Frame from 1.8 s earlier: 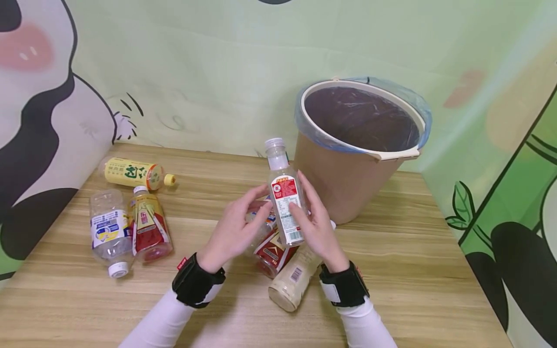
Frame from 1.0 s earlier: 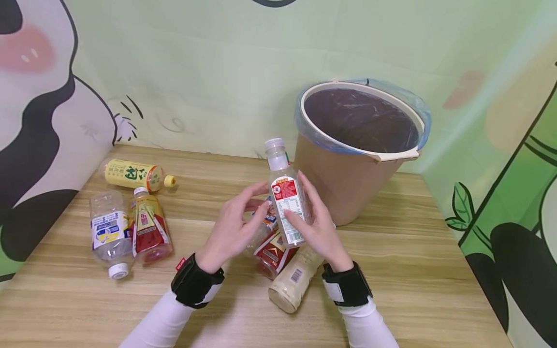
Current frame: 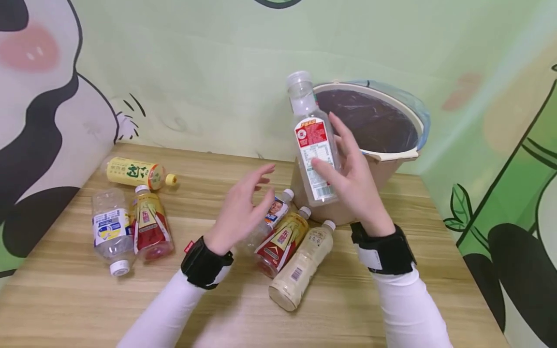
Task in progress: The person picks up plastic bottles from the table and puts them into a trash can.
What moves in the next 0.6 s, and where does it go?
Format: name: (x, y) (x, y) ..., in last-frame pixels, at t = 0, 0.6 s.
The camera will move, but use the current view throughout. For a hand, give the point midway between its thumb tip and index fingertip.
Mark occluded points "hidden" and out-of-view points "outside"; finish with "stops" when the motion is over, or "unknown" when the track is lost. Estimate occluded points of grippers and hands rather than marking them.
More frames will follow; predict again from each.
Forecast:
clear bottle with red and white label: (312, 143) (375, 85)
left hand: (272, 177) (315, 147)
right hand: (316, 142) (370, 80)

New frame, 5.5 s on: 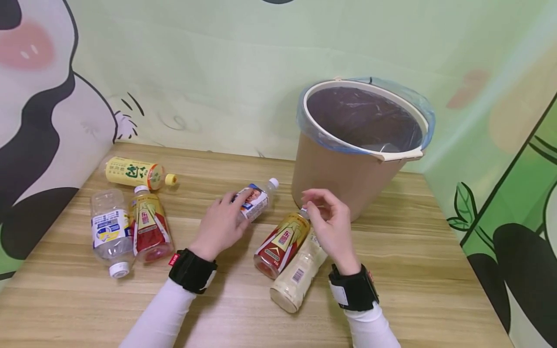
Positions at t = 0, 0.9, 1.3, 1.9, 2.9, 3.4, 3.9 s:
clear bottle with blue and white label: (252, 204) (274, 189) (282, 193) (292, 198) (313, 165) (374, 73) (358, 105)
left hand: (250, 203) (264, 186) (271, 193) (267, 196) (267, 182) (274, 187) (273, 190)
right hand: (301, 198) (290, 191) (290, 190) (290, 193) (312, 159) (374, 77) (370, 82)

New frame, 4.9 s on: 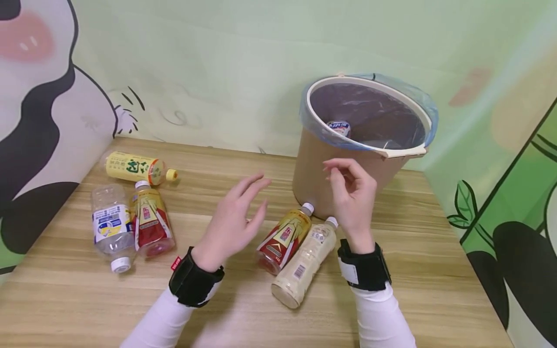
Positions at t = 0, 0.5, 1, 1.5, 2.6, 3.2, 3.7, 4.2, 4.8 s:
bottle with red and gold label: (285, 238) (285, 238) (290, 234) (290, 233) (270, 226) (270, 227) (271, 227) (264, 203) (274, 198)
left hand: (267, 190) (279, 210) (287, 222) (289, 227) (275, 217) (271, 221) (270, 219) (263, 197) (268, 188)
right hand: (324, 167) (315, 189) (318, 189) (323, 188) (320, 189) (318, 190) (315, 191) (314, 190) (293, 188)

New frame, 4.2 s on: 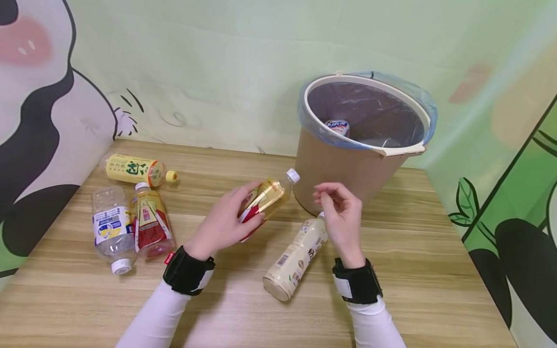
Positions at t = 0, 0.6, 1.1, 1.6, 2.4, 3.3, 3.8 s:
bottle with red and gold label: (262, 203) (272, 198) (285, 202) (289, 204) (290, 202) (346, 109) (396, 86)
left hand: (262, 197) (266, 188) (270, 193) (268, 193) (265, 189) (293, 154) (327, 139)
right hand: (313, 190) (291, 188) (289, 187) (286, 191) (288, 187) (349, 95) (401, 74)

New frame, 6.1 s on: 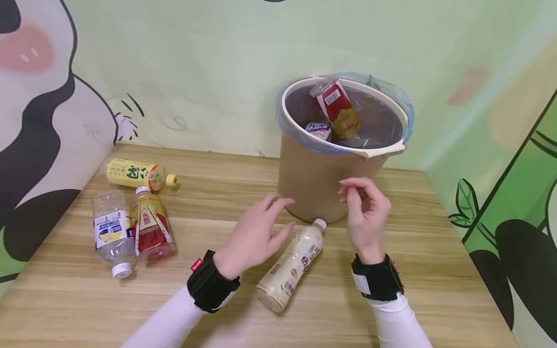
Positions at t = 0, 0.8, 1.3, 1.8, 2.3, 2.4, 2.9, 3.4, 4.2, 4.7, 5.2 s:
cream milk tea bottle: (292, 266) (295, 263) (297, 262) (294, 252) (292, 251) (289, 252) (274, 234) (272, 221) (289, 207) (302, 211) (316, 209)
left hand: (290, 209) (292, 246) (292, 253) (278, 246) (277, 245) (275, 243) (258, 229) (252, 218) (270, 214) (284, 219) (274, 206)
right hand: (340, 183) (319, 203) (319, 204) (319, 204) (320, 204) (321, 204) (323, 199) (323, 193) (301, 205) (297, 210) (311, 201)

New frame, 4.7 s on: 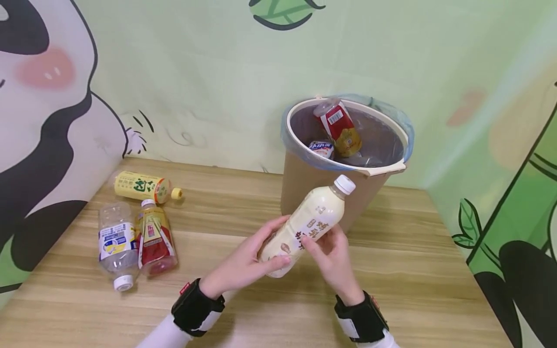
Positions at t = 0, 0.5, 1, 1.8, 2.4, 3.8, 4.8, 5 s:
cream milk tea bottle: (305, 225) (319, 224) (345, 198) (411, 109) (360, 139) stops
left hand: (287, 233) (277, 220) (287, 182) (308, 162) (307, 162) (254, 190) (176, 199) (167, 202)
right hand: (300, 224) (314, 215) (338, 189) (400, 106) (373, 119) (313, 202) (276, 215) (275, 216)

